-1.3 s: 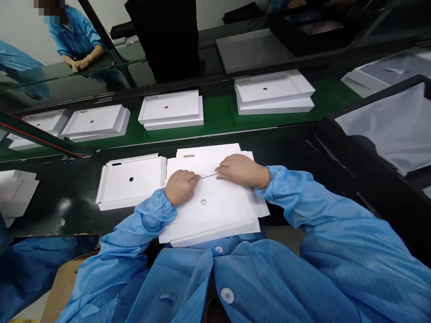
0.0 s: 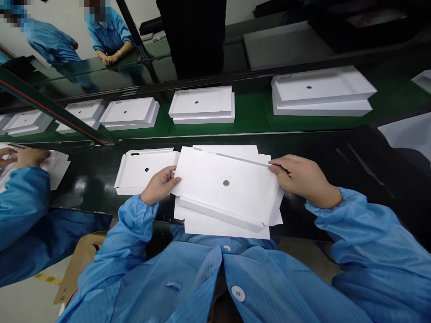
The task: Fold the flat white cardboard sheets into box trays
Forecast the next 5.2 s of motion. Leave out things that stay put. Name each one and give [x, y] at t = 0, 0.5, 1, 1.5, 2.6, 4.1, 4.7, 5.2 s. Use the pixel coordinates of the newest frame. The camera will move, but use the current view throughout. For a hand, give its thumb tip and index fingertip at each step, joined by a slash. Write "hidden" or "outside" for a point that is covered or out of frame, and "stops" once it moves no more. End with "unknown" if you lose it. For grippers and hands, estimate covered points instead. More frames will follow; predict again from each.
white cardboard sheet with a round hole: [226, 185] [212, 185] [222, 187] [221, 188] [220, 190] stops
left hand: [180, 176]/[180, 167] [193, 153]/[192, 136] [202, 143]/[197, 134] [198, 159]/[192, 155] [193, 159]/[193, 148] [194, 160]/[195, 151] [196, 160]/[197, 155] [198, 159]/[196, 153]
right hand: [273, 166]/[267, 165] [247, 208]/[249, 211] [238, 147]/[233, 144] [238, 147]/[234, 144] [236, 150]/[233, 147] [236, 152]/[233, 148] [238, 157]/[236, 148] [240, 158]/[235, 146]

